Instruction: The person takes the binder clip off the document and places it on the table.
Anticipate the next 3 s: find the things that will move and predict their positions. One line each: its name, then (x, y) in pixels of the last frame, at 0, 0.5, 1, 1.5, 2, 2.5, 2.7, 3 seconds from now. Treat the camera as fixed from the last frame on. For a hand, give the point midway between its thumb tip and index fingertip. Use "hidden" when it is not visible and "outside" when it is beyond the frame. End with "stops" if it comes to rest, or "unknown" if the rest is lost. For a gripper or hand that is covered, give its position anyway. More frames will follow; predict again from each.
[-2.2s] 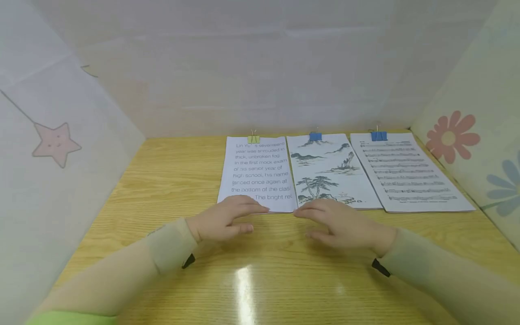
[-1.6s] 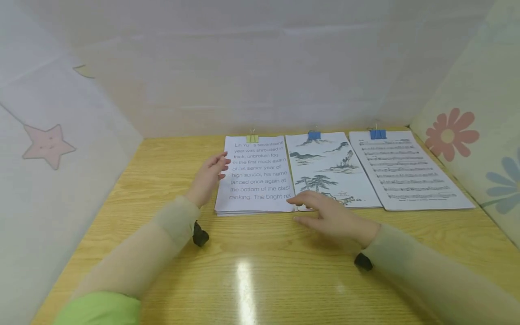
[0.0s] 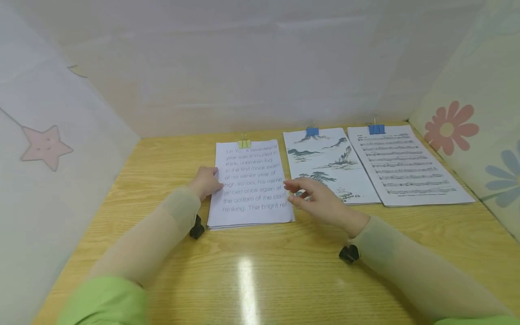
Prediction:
printed text document: (249, 182) (249, 194) (248, 194) (250, 196) (248, 196) (252, 202) (258, 205) (259, 207)
yellow binder clip: (245, 144) (244, 152) (243, 152) (242, 153) (241, 146) (249, 145) (255, 147) (258, 147)
left hand: (224, 177) (223, 182) (222, 148) (226, 152) (223, 147) (229, 146) (235, 147) (236, 147)
right hand: (291, 191) (290, 192) (282, 186) (277, 177) (265, 152) (257, 131) stops

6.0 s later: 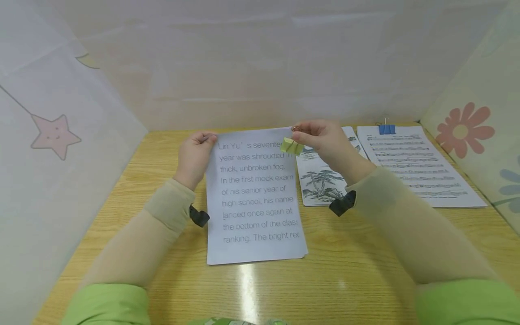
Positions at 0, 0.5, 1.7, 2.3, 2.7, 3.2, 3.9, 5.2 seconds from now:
printed text document: (254, 195) (236, 187) (206, 183) (204, 185) (204, 185) (204, 185) (204, 182) (170, 160)
yellow binder clip: (292, 146) (290, 163) (275, 182) (275, 182) (276, 182) (275, 183) (277, 185) (250, 184)
left hand: (222, 136) (203, 131) (176, 137) (175, 143) (177, 145) (240, 178) (256, 211) (200, 197)
right hand: (296, 133) (295, 151) (278, 170) (279, 171) (280, 171) (280, 172) (281, 174) (252, 173)

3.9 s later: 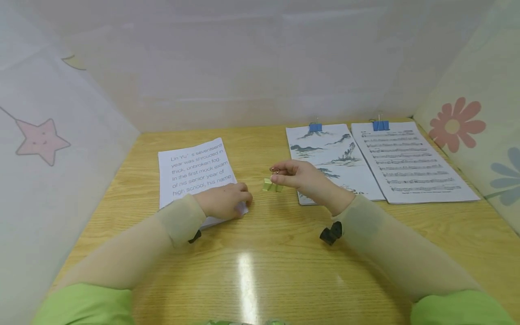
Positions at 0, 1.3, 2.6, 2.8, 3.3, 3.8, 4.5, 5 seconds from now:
printed text document: (198, 184) (163, 163) stops
yellow binder clip: (272, 185) (244, 185) (204, 182) stops
landscape painting document: (330, 162) (330, 162) (330, 162) (330, 162) (330, 162) (330, 162) (315, 167) (297, 187)
blue binder clip: (315, 127) (315, 127) (315, 127) (315, 127) (315, 127) (315, 127) (304, 131) (277, 145)
left hand: (251, 212) (194, 199) (207, 169) (217, 167) (243, 171) (277, 169) (276, 165) (253, 151)
right hand: (276, 174) (247, 173) (214, 172) (222, 170) (285, 151) (357, 140) (346, 156) (325, 167)

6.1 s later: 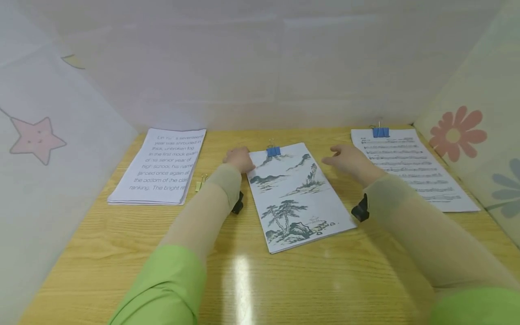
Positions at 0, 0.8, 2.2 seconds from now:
landscape painting document: (297, 194) (291, 197) (280, 192)
blue binder clip: (273, 151) (280, 146) (278, 135)
left hand: (257, 159) (259, 148) (250, 135)
right hand: (332, 153) (317, 149) (294, 120)

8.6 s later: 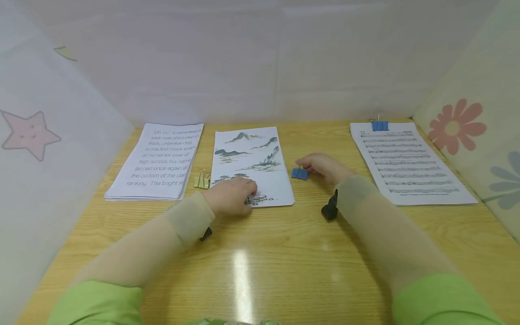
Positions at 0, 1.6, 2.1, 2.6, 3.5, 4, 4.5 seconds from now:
clipped sheet music document: (405, 162) (402, 163) hidden hidden (354, 183) stops
left hand: (257, 204) (255, 204) (261, 208) (263, 214) (269, 218) stops
right hand: (304, 164) (424, 143) unknown

